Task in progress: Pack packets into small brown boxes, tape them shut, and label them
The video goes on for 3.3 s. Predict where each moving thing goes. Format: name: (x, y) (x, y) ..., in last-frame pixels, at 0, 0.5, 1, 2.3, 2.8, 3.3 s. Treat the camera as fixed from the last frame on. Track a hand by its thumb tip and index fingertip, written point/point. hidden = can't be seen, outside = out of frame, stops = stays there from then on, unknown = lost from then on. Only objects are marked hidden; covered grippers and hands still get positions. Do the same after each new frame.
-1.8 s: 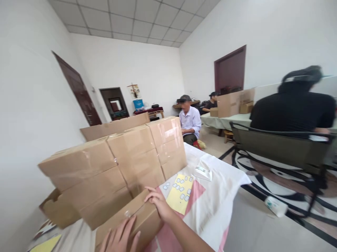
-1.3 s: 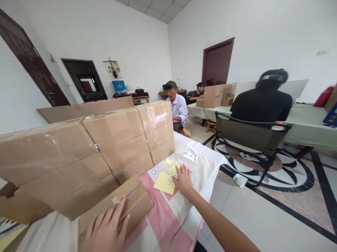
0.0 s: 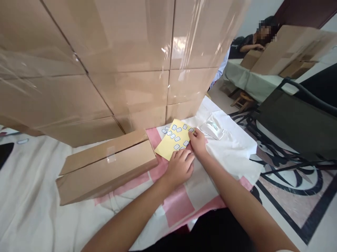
yellow sheet of blue-edged labels: (175, 139) (176, 143) (177, 143) (177, 143) (186, 135) (188, 133)
small white label sticker: hidden hidden hidden (184, 153) (184, 153) (183, 140)
left hand: (192, 164)/(194, 160) (189, 163)/(191, 157) (192, 163)/(196, 163) (183, 154)/(183, 156) (182, 154)/(184, 157) (193, 164)/(188, 158)

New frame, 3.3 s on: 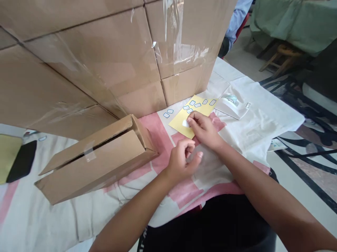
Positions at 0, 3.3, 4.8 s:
small brown box with taped flaps: (97, 159) (118, 155) (146, 164)
small white label sticker: (185, 123) hidden (164, 160)
left hand: (199, 153)/(193, 146) (134, 166)/(121, 152) (112, 148)/(133, 128)
right hand: (186, 119)/(189, 126) (164, 118)/(163, 133) (164, 136)/(147, 125)

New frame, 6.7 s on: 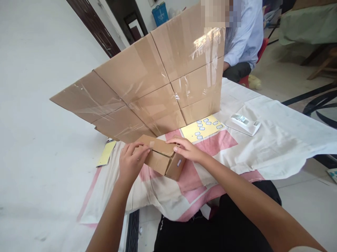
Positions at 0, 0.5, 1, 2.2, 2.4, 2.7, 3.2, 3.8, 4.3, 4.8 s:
small brown box with taped flaps: (162, 156) (163, 155) (163, 154) (162, 157) (162, 157) (160, 158) (152, 160) (148, 159) (147, 160) (153, 172)
left hand: (147, 150)/(148, 147) (148, 148)/(151, 147) (150, 146)/(149, 142) (146, 151)/(149, 149) (146, 152)/(150, 151) (146, 155)/(150, 153) (143, 165)/(153, 156) (142, 163)/(150, 161) (143, 165)/(149, 161) (152, 176)/(157, 175)
right hand: (172, 148)/(166, 144) (173, 147)/(167, 143) (174, 144)/(167, 141) (172, 147)/(166, 142) (173, 147)/(167, 143) (173, 146)/(166, 146) (150, 144)/(145, 140) (147, 143)/(149, 141) (145, 149)/(151, 145) (153, 207)/(148, 175)

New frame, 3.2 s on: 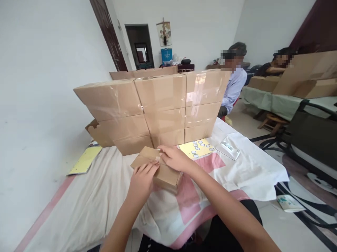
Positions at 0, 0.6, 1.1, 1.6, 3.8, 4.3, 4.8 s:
small brown box with taped flaps: (159, 170) (155, 169) (153, 170) (163, 181) (214, 108) hidden hidden
left hand: (148, 175)/(159, 166) (149, 172)/(157, 171) (149, 175)/(156, 171) (158, 187)/(164, 186) unknown
right hand: (161, 153)/(156, 149) (155, 153)/(154, 151) (153, 159)/(156, 155) (164, 218)/(164, 182) (212, 115)/(212, 110) unknown

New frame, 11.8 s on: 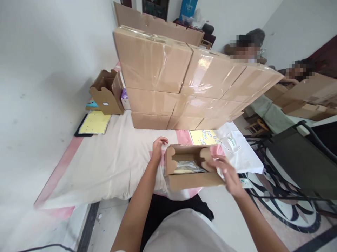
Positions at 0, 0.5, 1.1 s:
small brown box with notched flaps: (192, 167) (190, 170) (190, 156)
left hand: (161, 139)/(167, 141) (166, 157)/(167, 152) (162, 154)/(169, 153)
right hand: (222, 168)/(210, 163) (225, 179)/(206, 163) (207, 151)/(212, 143)

